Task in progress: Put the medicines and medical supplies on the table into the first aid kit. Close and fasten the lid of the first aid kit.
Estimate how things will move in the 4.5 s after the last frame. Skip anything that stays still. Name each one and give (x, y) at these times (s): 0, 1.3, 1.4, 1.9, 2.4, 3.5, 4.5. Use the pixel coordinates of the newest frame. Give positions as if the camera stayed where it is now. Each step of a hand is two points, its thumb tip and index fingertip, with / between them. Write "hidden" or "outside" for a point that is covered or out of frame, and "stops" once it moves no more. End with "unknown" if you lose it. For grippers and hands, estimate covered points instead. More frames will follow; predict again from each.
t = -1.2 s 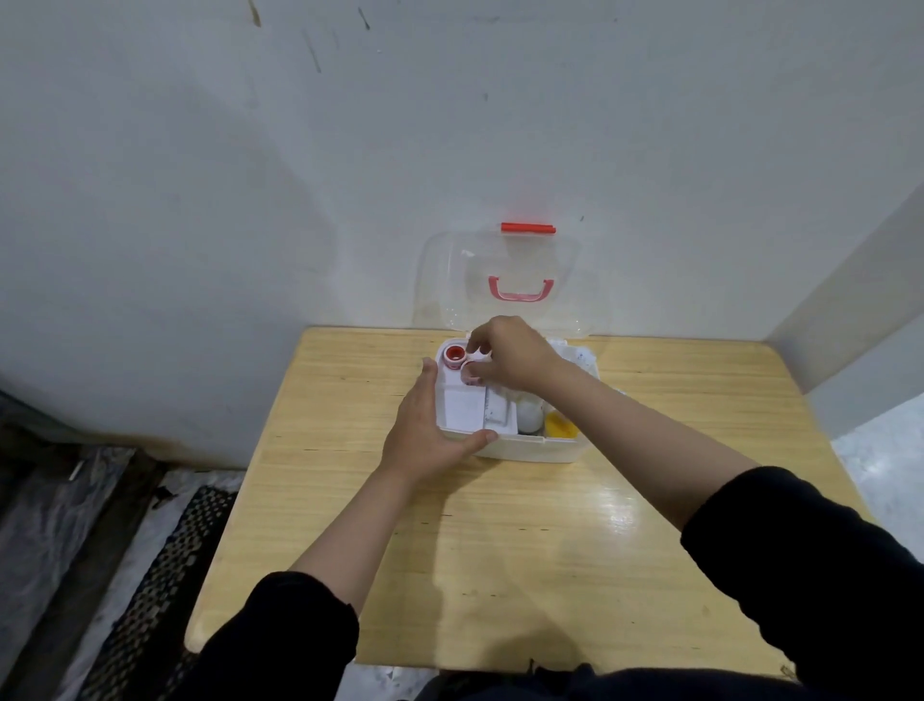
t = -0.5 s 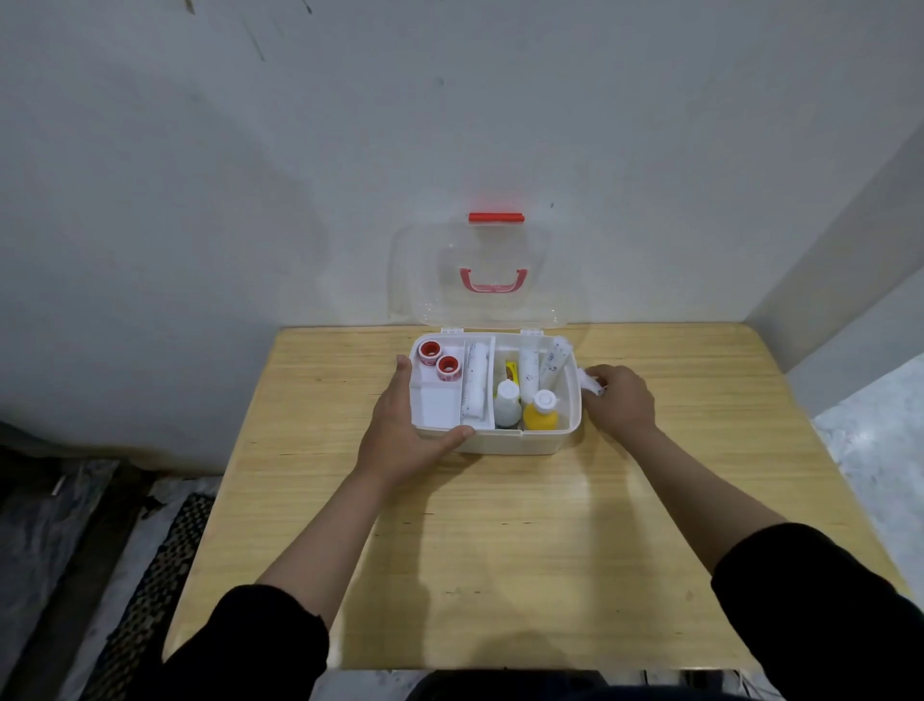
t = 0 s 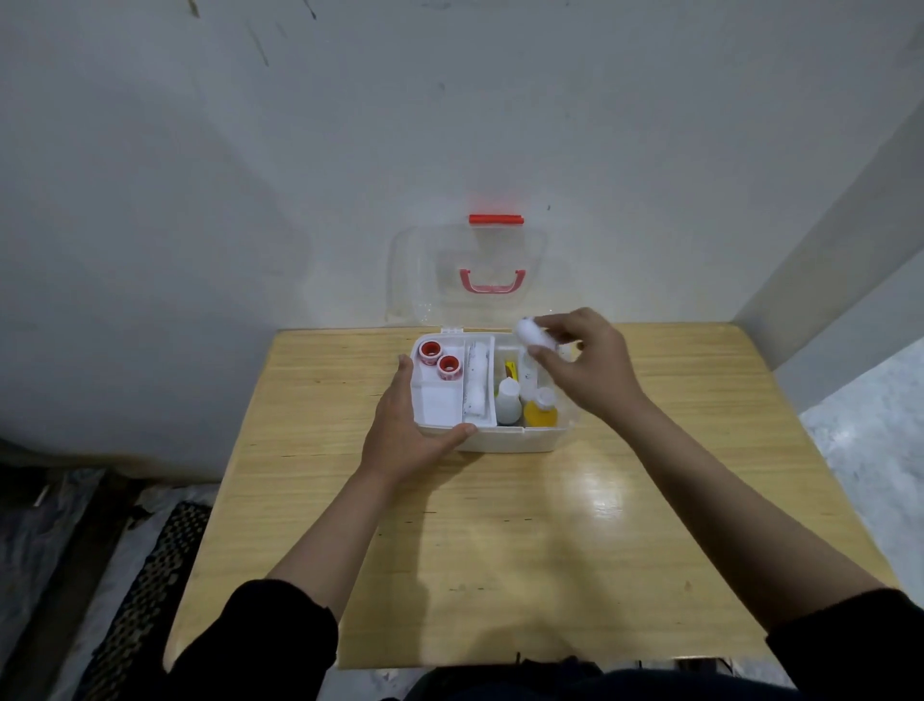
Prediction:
short white gauze roll: (537, 335) (437, 390) stops
clear first aid kit lid with red handle and latch: (484, 275) (490, 278) (491, 282) (493, 353) (491, 377) (492, 383) (494, 357)
left hand: (474, 427)/(407, 355) (474, 426)/(407, 355) (474, 426)/(407, 354) (473, 425)/(423, 355) (455, 408)/(403, 358) (459, 414)/(422, 350) (465, 386)/(425, 331)
right hand: (534, 349)/(537, 323) (520, 252)/(540, 235) (525, 269)/(541, 247) (531, 393)/(544, 365) (534, 424)/(543, 393) (498, 442)/(522, 374) (506, 408)/(525, 347)

